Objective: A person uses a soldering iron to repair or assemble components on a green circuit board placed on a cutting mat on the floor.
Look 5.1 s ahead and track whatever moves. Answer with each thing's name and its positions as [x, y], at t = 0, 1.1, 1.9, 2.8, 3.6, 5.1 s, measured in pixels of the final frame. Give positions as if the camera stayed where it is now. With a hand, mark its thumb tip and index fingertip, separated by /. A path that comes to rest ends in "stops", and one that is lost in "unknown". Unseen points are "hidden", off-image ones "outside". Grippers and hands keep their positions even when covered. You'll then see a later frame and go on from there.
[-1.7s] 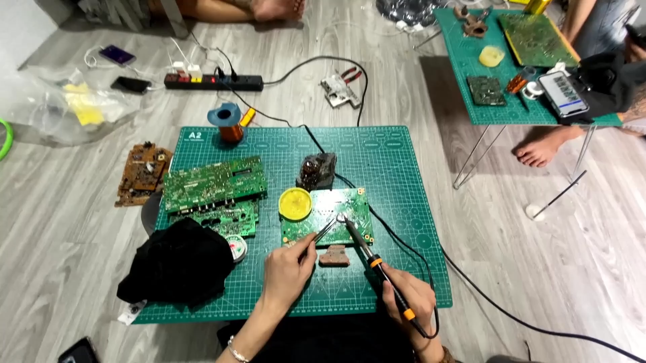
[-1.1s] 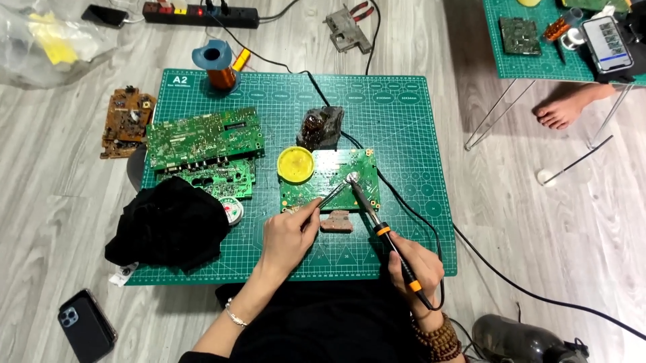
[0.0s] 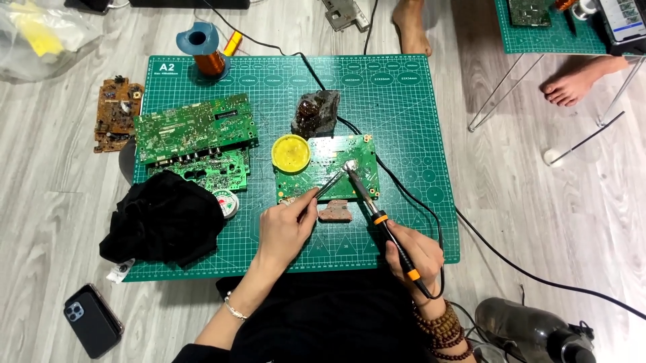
black and orange soldering iron: [384, 225] [388, 225] [386, 226] [386, 226] [385, 226] [399, 223]
right hand: [386, 238]/[391, 225] [396, 239]/[392, 225] [392, 240]/[388, 225] [392, 239]/[387, 224] [391, 239]/[388, 224] [416, 234]/[403, 219]

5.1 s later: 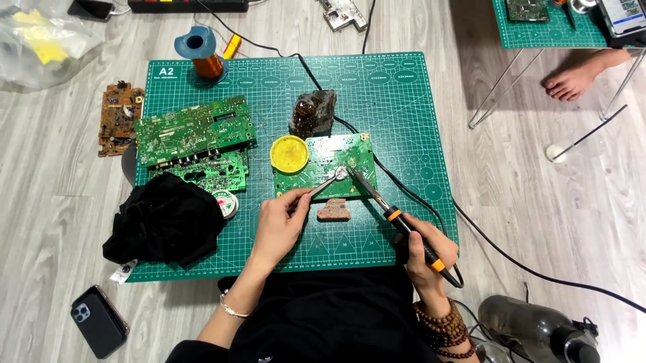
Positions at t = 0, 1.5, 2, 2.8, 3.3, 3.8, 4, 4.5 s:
black and orange soldering iron: [398, 220] [398, 219] [386, 225] [385, 218] stops
metal tweezers: [318, 189] [311, 201] [317, 186] [313, 181] stops
left hand: [305, 197]/[314, 194] [304, 200]/[311, 191] [304, 197]/[311, 187] [300, 195]/[302, 181] stops
right hand: [414, 231]/[402, 217] [415, 231]/[404, 216] [400, 234]/[389, 222] [391, 230]/[392, 213] [396, 229]/[393, 215] [387, 227]/[389, 212] [400, 226]/[397, 211] [394, 227]/[393, 213]

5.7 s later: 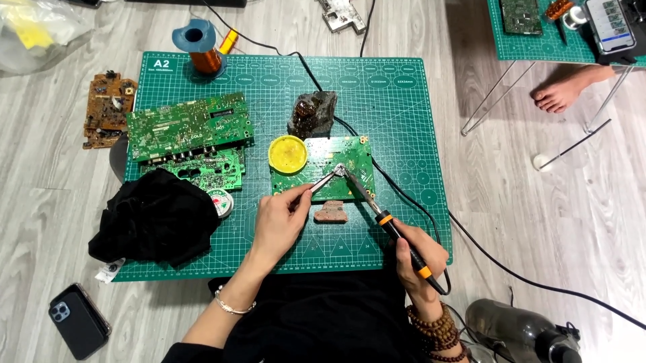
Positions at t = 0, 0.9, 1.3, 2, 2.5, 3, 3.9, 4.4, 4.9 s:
black and orange soldering iron: [389, 225] [381, 226] [392, 224] [390, 228] [388, 229] [387, 226] hidden hidden [406, 208]

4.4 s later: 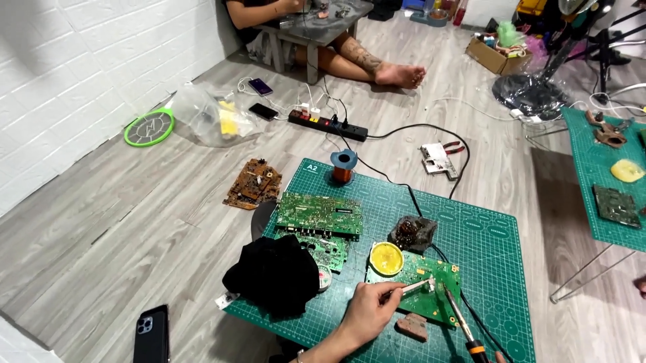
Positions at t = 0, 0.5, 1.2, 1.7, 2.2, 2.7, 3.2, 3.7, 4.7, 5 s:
black and orange soldering iron: hidden [477, 352] [486, 351] [494, 355] [488, 357] outside [485, 361] outside outside outside
metal tweezers: [411, 288] [407, 287] [406, 284] [405, 289] [405, 291] [407, 290] [414, 295] [406, 292] [411, 297] [398, 294]

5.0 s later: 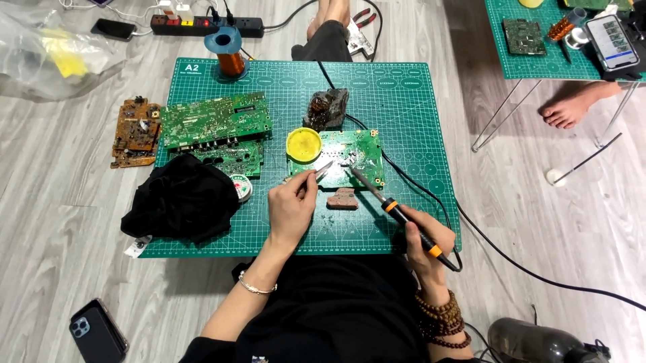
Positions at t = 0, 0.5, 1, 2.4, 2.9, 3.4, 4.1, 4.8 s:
black and orange soldering iron: [395, 211] [387, 208] [393, 204] [388, 203] [393, 200] [397, 200] [367, 198] [366, 199]
metal tweezers: [319, 172] [321, 170] [329, 171] [332, 172] [337, 184] [340, 179] [333, 175] [333, 177]
left hand: [312, 175]/[318, 174] [312, 174]/[317, 172] [320, 179]/[323, 175] [323, 183]/[327, 176] [330, 187]/[335, 184] [330, 188]/[335, 181] [321, 183]/[326, 181] [321, 183]/[327, 181]
right hand: [410, 222]/[401, 209] [396, 221]/[390, 208] [402, 217]/[399, 204] [392, 216]/[391, 202] [404, 212]/[399, 199] [400, 215]/[400, 198] [362, 214]/[361, 194] [356, 221]/[357, 194]

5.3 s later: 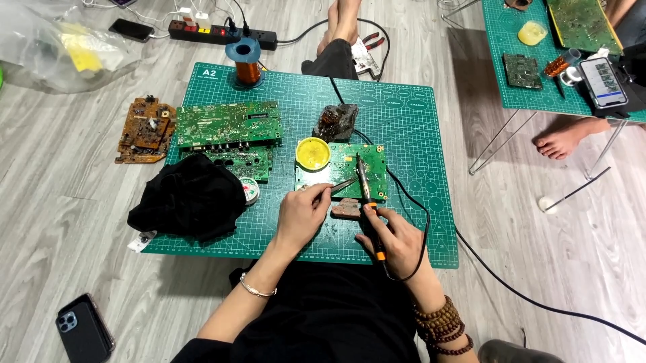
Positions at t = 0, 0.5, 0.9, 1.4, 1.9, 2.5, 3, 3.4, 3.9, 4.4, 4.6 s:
black and orange soldering iron: [370, 212] [374, 210] [398, 203] [426, 203] [415, 176] [405, 178] [398, 212] [373, 217] [366, 213] stops
metal tweezers: [339, 187] [340, 187] [340, 212] [318, 198] [285, 182] [299, 171] [297, 195] [337, 205] stops
left hand: [327, 192]/[334, 191] [328, 192]/[333, 190] [330, 214]/[333, 212] [318, 203]/[324, 198] [269, 185]/[278, 188] [285, 180]/[296, 193] [288, 200]/[291, 205] [322, 211]/[319, 215] stops
right hand: [359, 232]/[363, 205] [368, 229]/[369, 205] [402, 221]/[403, 200] [455, 207]/[432, 195] [449, 184]/[422, 172] [442, 188]/[412, 175] [402, 230]/[403, 209] [367, 235]/[378, 210] [359, 228]/[370, 203] [353, 229]/[364, 204] [355, 231]/[365, 207]

